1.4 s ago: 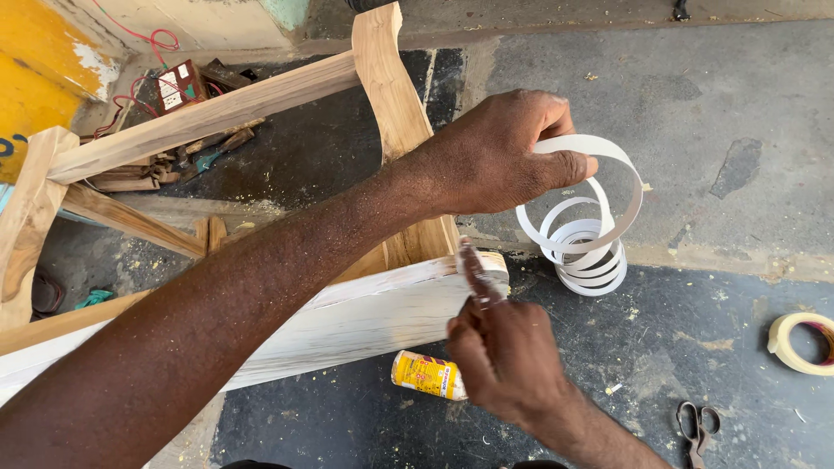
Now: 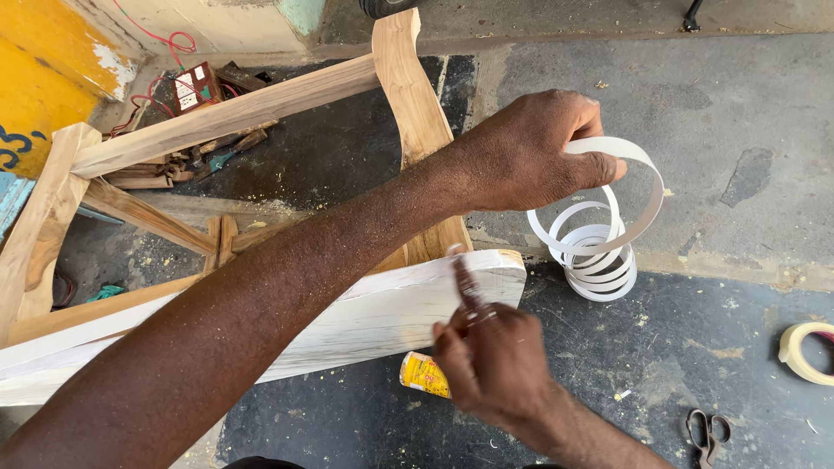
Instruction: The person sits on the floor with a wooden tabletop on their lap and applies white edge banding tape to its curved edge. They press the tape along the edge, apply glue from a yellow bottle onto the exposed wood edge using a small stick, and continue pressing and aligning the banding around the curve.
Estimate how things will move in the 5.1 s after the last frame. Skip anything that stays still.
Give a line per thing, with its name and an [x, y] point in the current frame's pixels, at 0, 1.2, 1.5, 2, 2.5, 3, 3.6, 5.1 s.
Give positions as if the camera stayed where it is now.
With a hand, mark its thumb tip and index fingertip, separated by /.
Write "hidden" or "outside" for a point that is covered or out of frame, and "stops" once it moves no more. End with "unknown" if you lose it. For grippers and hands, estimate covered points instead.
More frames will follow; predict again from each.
coiled white edge banding strip: [594, 219] [610, 222] [610, 228] [613, 225] [616, 228] [615, 232] [620, 234] [624, 235]
left hand: [618, 168]/[575, 161] [594, 185]/[556, 175] [590, 189]/[552, 181] [587, 190]/[549, 183] [580, 192]/[541, 187] [579, 194]/[544, 189] [570, 199]/[534, 191] [571, 205]/[536, 198]
right hand: [439, 344]/[443, 353] [494, 300]/[488, 252] [488, 316]/[487, 262] [542, 296]/[529, 237] [542, 270]/[529, 214] [477, 355]/[501, 285] [504, 327]/[490, 271] [527, 265]/[513, 224]

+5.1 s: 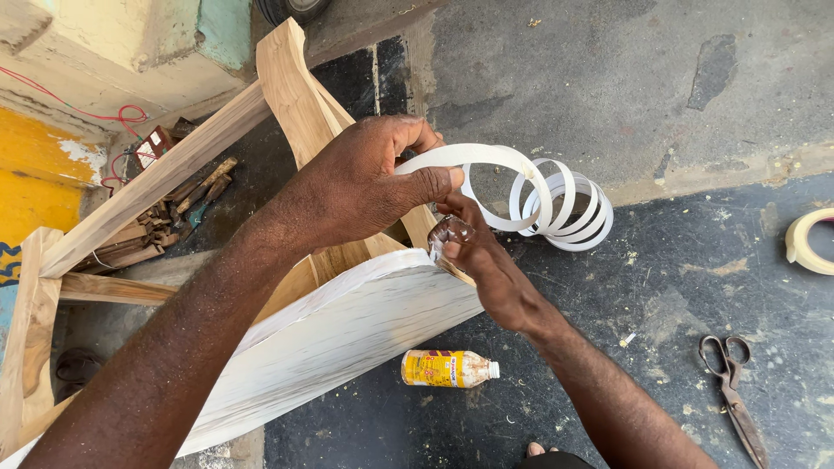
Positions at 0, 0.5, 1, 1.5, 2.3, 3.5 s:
coiled white edge banding strip: [532, 193] [535, 195] [536, 197] [537, 196] [536, 197] [546, 213]
left hand: [460, 179]/[437, 178] [456, 187]/[437, 183] [452, 189]/[433, 180] [456, 189]/[436, 181] [457, 190]/[436, 188] [465, 199]/[436, 199]
right hand: [454, 247]/[450, 200] [467, 257]/[455, 204] [482, 299]/[452, 241] [465, 307]/[440, 249] [487, 252]/[430, 245] [401, 391]/[423, 266]

